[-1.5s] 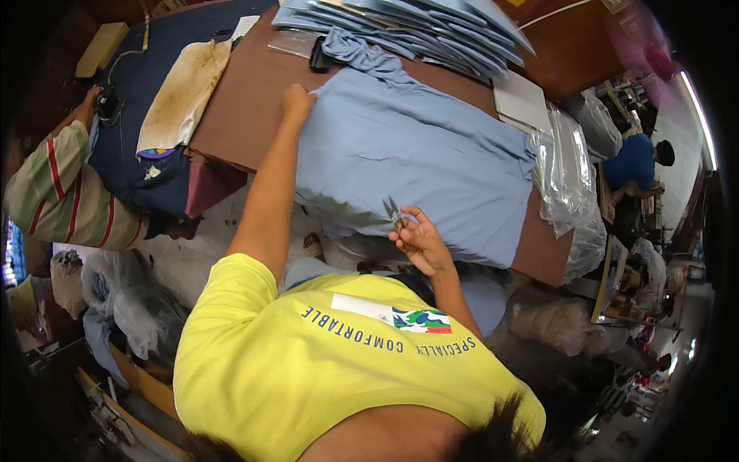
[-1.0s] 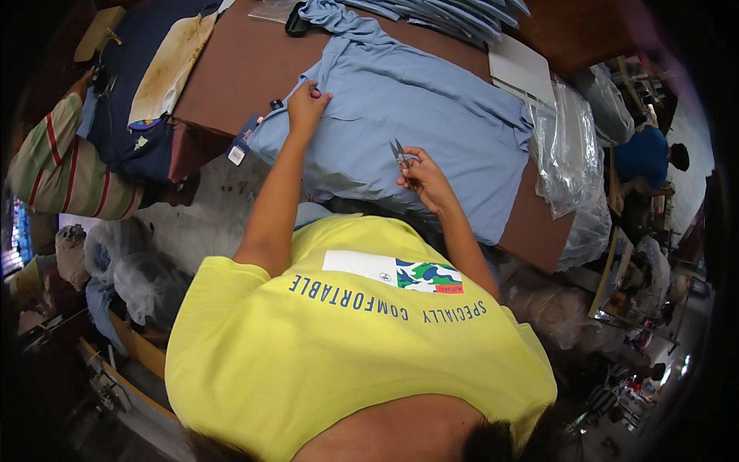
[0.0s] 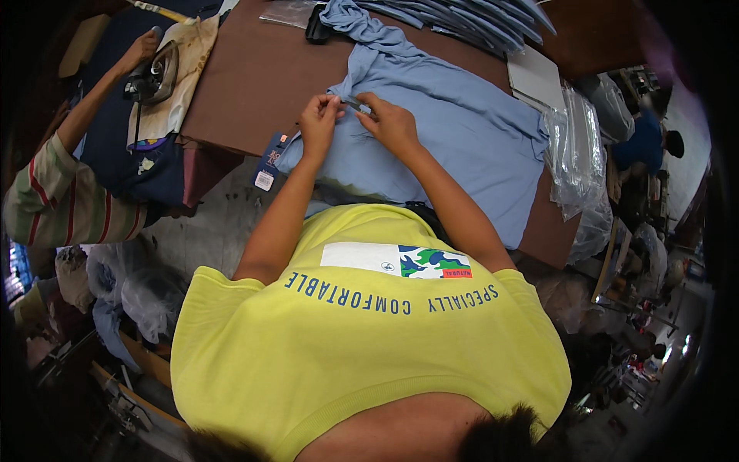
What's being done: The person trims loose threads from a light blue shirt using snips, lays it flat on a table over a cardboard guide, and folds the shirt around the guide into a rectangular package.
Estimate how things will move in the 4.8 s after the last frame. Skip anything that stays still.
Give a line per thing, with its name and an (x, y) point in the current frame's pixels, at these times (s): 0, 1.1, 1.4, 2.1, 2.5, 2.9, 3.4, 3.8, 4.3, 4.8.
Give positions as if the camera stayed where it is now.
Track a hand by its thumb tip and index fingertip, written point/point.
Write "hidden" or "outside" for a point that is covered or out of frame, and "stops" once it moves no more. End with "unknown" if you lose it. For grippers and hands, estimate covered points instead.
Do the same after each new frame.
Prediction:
metal thread snips: (357, 106) (346, 97) (349, 98) (335, 102) (330, 101) (331, 102) (340, 99) (348, 80) (244, 91) (248, 89)
left hand: (336, 98)/(338, 99) (333, 100)/(328, 89) (325, 95)/(323, 96) (319, 99)/(320, 99) (319, 100)/(321, 101) (321, 102)/(323, 102) (311, 101)/(314, 102) (228, 157)/(218, 152) (252, 91)/(242, 91) (307, 65)/(310, 48)
right hand: (358, 115)/(361, 100) (339, 104)/(347, 89) (341, 106)/(347, 92) (339, 111)/(338, 97) (339, 112)/(336, 99) (338, 112)/(335, 101) (342, 105)/(342, 94) (349, 95)/(348, 78) (430, 112)/(430, 104) (520, 152)/(530, 145)

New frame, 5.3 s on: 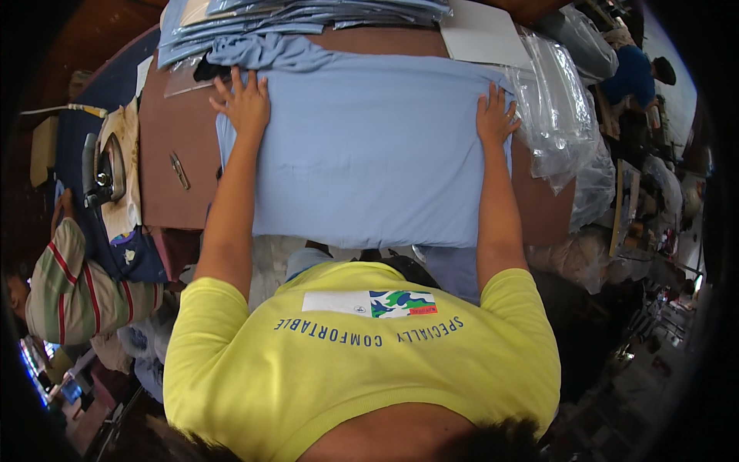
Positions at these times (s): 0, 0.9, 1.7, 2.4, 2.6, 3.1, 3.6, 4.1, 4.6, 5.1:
light blue shirt: (367, 150) (372, 137) (358, 139) (358, 139) (358, 139) (358, 139) (358, 139) (358, 139) (395, 136) (389, 151)
cardboard guide sheet: (483, 32) (483, 32) (490, 34) (435, 76) (318, 132) (285, 147) (286, 149) (285, 148) (281, 165) (281, 165)
left hand: (264, 80)/(251, 70) (228, 181)/(221, 164) (231, 187)/(223, 176) (214, 196)/(208, 181) (229, 183)/(229, 168) (279, 168)/(271, 148) (281, 169)/(268, 148) (281, 161)/(266, 142) (301, 150)/(284, 126) (310, 156)/(292, 128)
right hand: (481, 96)/(493, 84) (506, 179)/(511, 170) (460, 51)/(466, 46) (510, 167)/(521, 146) (400, 175)/(408, 150) (346, 197)/(347, 170) (346, 197)/(342, 169) (341, 198)/(337, 170) (309, 86)/(310, 72) (265, 134)/(265, 115)

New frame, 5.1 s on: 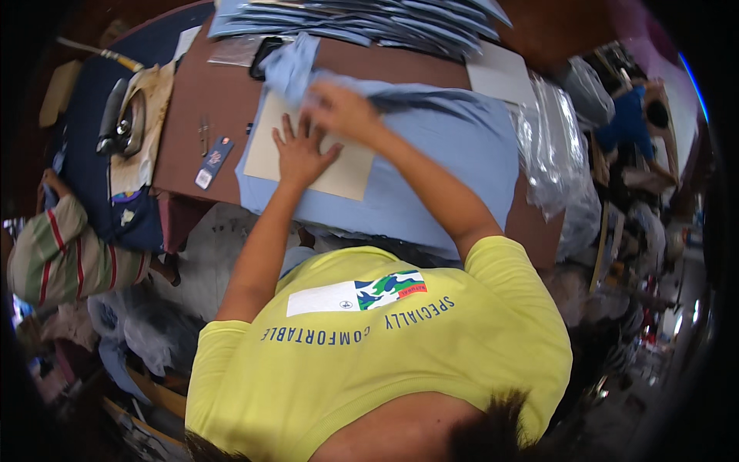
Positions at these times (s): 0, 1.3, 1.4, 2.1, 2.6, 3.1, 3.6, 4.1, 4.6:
light blue shirt: (398, 167) (380, 175) (384, 174) (376, 173) (388, 169) (372, 166) (389, 164) (385, 171) (386, 172)
left hand: (336, 152)/(325, 123) (296, 137)/(273, 118) (294, 138)/(270, 120) (311, 142)/(294, 118) (271, 137)/(290, 117) (269, 135)/(289, 113) (276, 118)/(290, 100) (227, 200)/(211, 190) (296, 234)/(284, 222)
right hand: (312, 116)/(314, 100) (509, 158)/(510, 151) (510, 203)/(515, 197) (493, 165)/(507, 155) (327, 236)/(322, 222) (387, 189)/(396, 174) (434, 140)/(440, 131) (476, 264)/(478, 265) (475, 263)/(471, 260)

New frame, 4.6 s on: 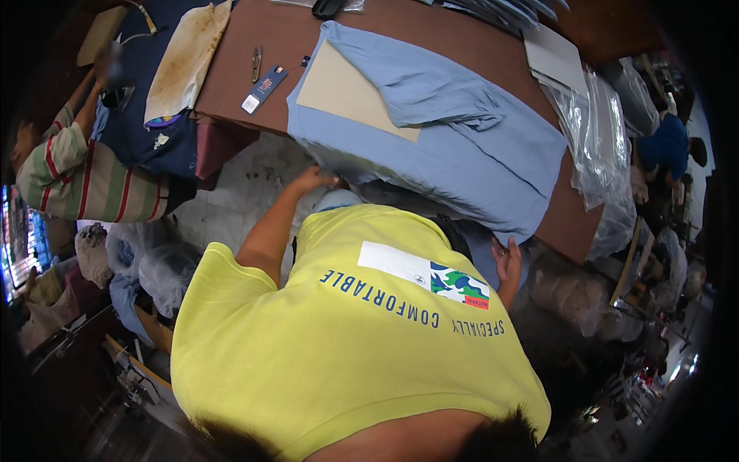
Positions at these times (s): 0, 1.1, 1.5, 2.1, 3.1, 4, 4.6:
light blue shirt: (433, 133) (437, 114) (430, 101) (433, 102) (447, 111) (457, 118) (438, 107)
left hand: (333, 182)/(323, 170) (352, 29)/(353, 38) (363, 34)/(363, 35) (351, 48)/(367, 69) (387, 72)/(380, 53) (482, 115)/(483, 89) (494, 141)/(505, 127)
right hand: (510, 239)/(506, 236) (561, 160)/(558, 159) (381, 118)/(375, 123) (478, 144)/(482, 127) (463, 133)/(479, 113) (531, 151)/(546, 139) (509, 182)/(517, 168)

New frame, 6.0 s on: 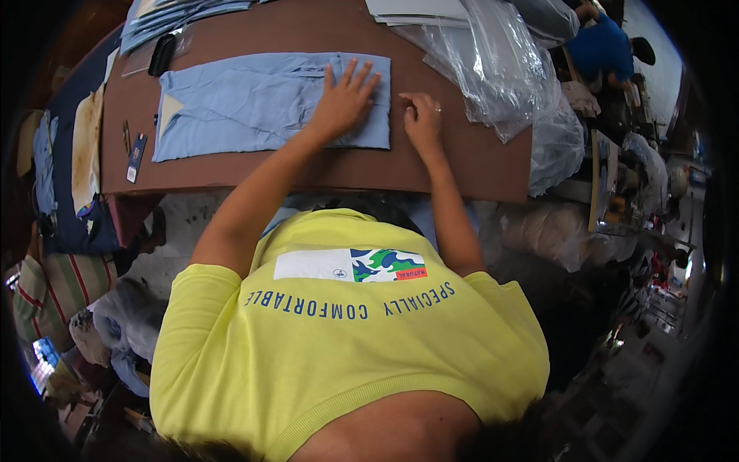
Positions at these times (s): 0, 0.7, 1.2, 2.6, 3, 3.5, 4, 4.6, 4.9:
light blue shirt: (275, 102) (248, 103) (214, 103) (209, 110) (205, 109) (197, 113) (203, 110) (200, 107) (194, 107)
left hand: (370, 105)/(379, 75) (353, 105)/(349, 79) (167, 135)/(169, 115) (199, 107)/(200, 99) (188, 112)/(190, 106) (165, 114)/(165, 107) (162, 110)/(159, 117) (164, 127)/(155, 124) (152, 144)/(151, 135)
right hand: (410, 108)/(402, 95) (396, 72)/(381, 62) (180, 67)/(188, 60) (263, 91)/(265, 81) (264, 96)/(266, 91) (230, 116)/(226, 92) (215, 140)/(210, 108) (188, 124)/(186, 96) (184, 118)/(185, 95)

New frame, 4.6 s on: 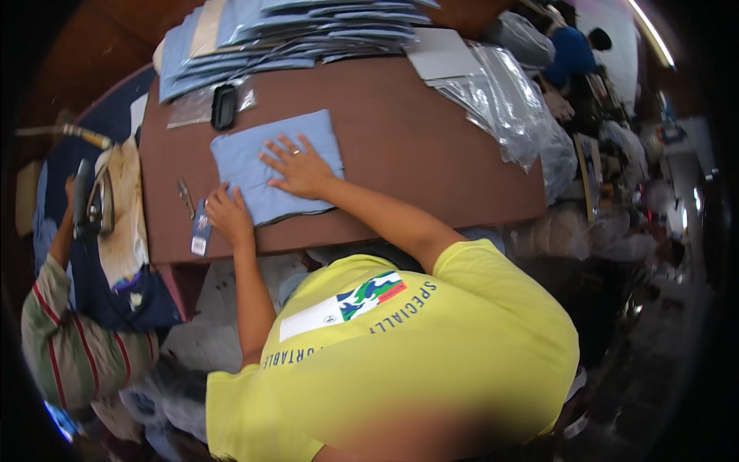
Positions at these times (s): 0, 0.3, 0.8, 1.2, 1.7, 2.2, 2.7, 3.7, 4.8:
light blue shirt: (275, 167) (272, 167) (273, 172) (301, 182) (305, 197) (501, 142) (539, 81) (522, 95) (522, 95)
light blue shirt: hidden (487, 251) (487, 251) (487, 251) (487, 251) (487, 251) (487, 251) (469, 261) (462, 166)
left hand: (236, 189)/(223, 185) (226, 206)/(224, 197) (233, 217)/(217, 216) (246, 211)/(226, 209) (240, 212)/(234, 208) (470, 97)/(482, 85) (511, 63)/(517, 62) (459, 143)/(468, 139) (511, 28)/(526, 2)
right hand: (270, 185)/(262, 155) (264, 178)/(259, 154) (254, 146)/(254, 125) (274, 154)/(286, 129) (267, 154)/(261, 134) (535, 135)/(535, 125) (547, 105)/(551, 98) (451, 242)/(452, 245) (497, 196)/(496, 184)

